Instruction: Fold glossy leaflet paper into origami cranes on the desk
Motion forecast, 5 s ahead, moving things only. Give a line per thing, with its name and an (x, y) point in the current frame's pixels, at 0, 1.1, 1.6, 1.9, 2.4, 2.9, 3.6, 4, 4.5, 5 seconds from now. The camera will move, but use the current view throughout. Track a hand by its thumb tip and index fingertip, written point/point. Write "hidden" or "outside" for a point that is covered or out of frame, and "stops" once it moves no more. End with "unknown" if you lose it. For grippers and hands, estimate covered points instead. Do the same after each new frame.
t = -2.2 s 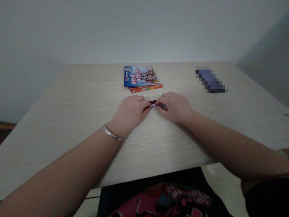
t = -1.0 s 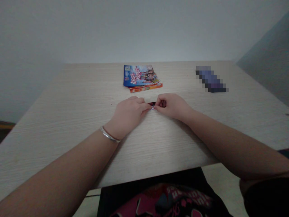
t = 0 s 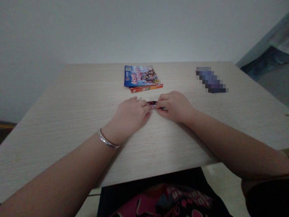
left hand: (149, 112)/(148, 111) (149, 114)/(150, 112) (148, 113)/(146, 114) (146, 113)/(142, 115) (147, 111)/(143, 113) (148, 109)/(148, 104) (150, 110)/(149, 107) (150, 107)/(149, 108) stops
right hand: (157, 108)/(156, 110) (161, 108)/(160, 110) (163, 109)/(160, 110) (165, 109)/(162, 111) (164, 110)/(164, 111) (157, 109)/(154, 108) (156, 110)/(155, 110) (158, 107)/(156, 109) (159, 105)/(155, 106) (155, 111)/(153, 111)

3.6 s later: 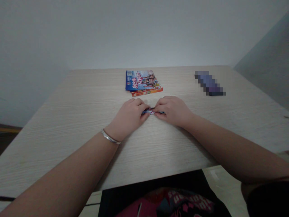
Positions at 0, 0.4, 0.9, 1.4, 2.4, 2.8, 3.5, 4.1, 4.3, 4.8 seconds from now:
left hand: (149, 113)/(148, 110) (149, 111)/(148, 111) (148, 113)/(150, 112) (151, 116)/(149, 113) (152, 116)/(151, 115) (151, 116)/(151, 116) (146, 112)/(146, 114) (144, 112)/(145, 113) (144, 111)/(145, 113) (144, 110)/(143, 112)
right hand: (155, 113)/(154, 113) (156, 110)/(155, 112) (157, 108)/(154, 109) (154, 114)/(153, 114) (155, 115)/(156, 116) (156, 113)/(157, 113) (155, 113)/(154, 112) (159, 113)/(159, 113) (161, 112)/(161, 114) (161, 110)/(159, 109)

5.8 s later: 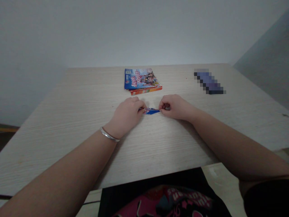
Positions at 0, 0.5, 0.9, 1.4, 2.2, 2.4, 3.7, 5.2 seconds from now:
folded glossy leaflet paper: (152, 111) (152, 110) (143, 95) (145, 98) (149, 103) (149, 105) (148, 105) (150, 111)
left hand: (143, 109)/(143, 111) (144, 109)/(144, 111) (142, 97)/(143, 98) (153, 103)/(150, 97) (153, 104)/(151, 104) (152, 103)/(151, 105) (147, 98)/(145, 102) (146, 110)/(144, 111)
right hand: (163, 110)/(161, 111) (159, 109)/(159, 111) (160, 101)/(162, 101) (151, 105)/(151, 103) (151, 106)/(152, 108) (151, 105)/(154, 107) (151, 106)/(156, 105) (156, 112)/(153, 112)

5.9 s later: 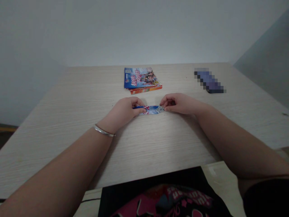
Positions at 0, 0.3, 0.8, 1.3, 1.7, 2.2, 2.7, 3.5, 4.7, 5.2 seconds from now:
left hand: (144, 110)/(143, 109) (148, 112)/(145, 98) (146, 106)/(147, 104) (148, 111)/(150, 108) (149, 112)/(150, 107) (150, 111)/(153, 108) (151, 114)/(148, 108) (152, 115)/(151, 112) (148, 115)/(150, 113) (149, 118)/(148, 113)
right hand: (165, 110)/(161, 108) (153, 107)/(155, 107) (154, 107)/(155, 106) (153, 107)/(151, 103) (154, 108)/(149, 99) (154, 108)/(149, 96) (153, 116)/(148, 100) (157, 112)/(154, 111) (156, 114)/(155, 114) (156, 110)/(155, 110)

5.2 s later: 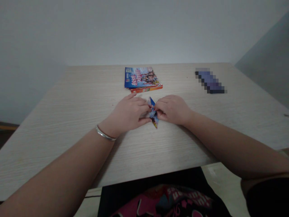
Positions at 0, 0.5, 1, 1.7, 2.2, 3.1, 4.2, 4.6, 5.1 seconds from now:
left hand: (150, 118)/(148, 113) (150, 114)/(149, 112) (148, 111)/(146, 112) (149, 113)/(146, 114) (147, 111)/(143, 112) (148, 110)/(146, 109) stops
right hand: (157, 111)/(156, 110) (158, 113)/(156, 112) (156, 110)/(155, 110) (155, 113)/(155, 112) (152, 108)/(155, 110) (151, 106)/(153, 105) (151, 110)/(150, 104) (151, 110)/(151, 104) (152, 110)/(152, 106)

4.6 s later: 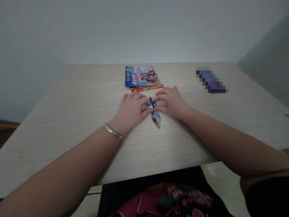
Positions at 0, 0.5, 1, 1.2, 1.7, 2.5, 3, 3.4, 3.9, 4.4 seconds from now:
folded glossy leaflet paper: (154, 113) (155, 112) (157, 111) (159, 109) (157, 111) (156, 111) (154, 109) (153, 104) stops
left hand: (151, 110)/(148, 106) (149, 109)/(149, 107) (152, 107)/(151, 106) (153, 107)/(151, 106) (149, 109)/(149, 105) (149, 110)/(150, 109) (150, 111)/(149, 111) stops
right hand: (153, 109)/(153, 102) (154, 109)/(154, 104) (156, 103)/(151, 102) (156, 103)/(149, 100) (154, 108)/(150, 105) (159, 110)/(156, 109) (155, 106)/(157, 111) (155, 108)/(157, 109) (155, 109)/(158, 110) (153, 106)/(156, 107)

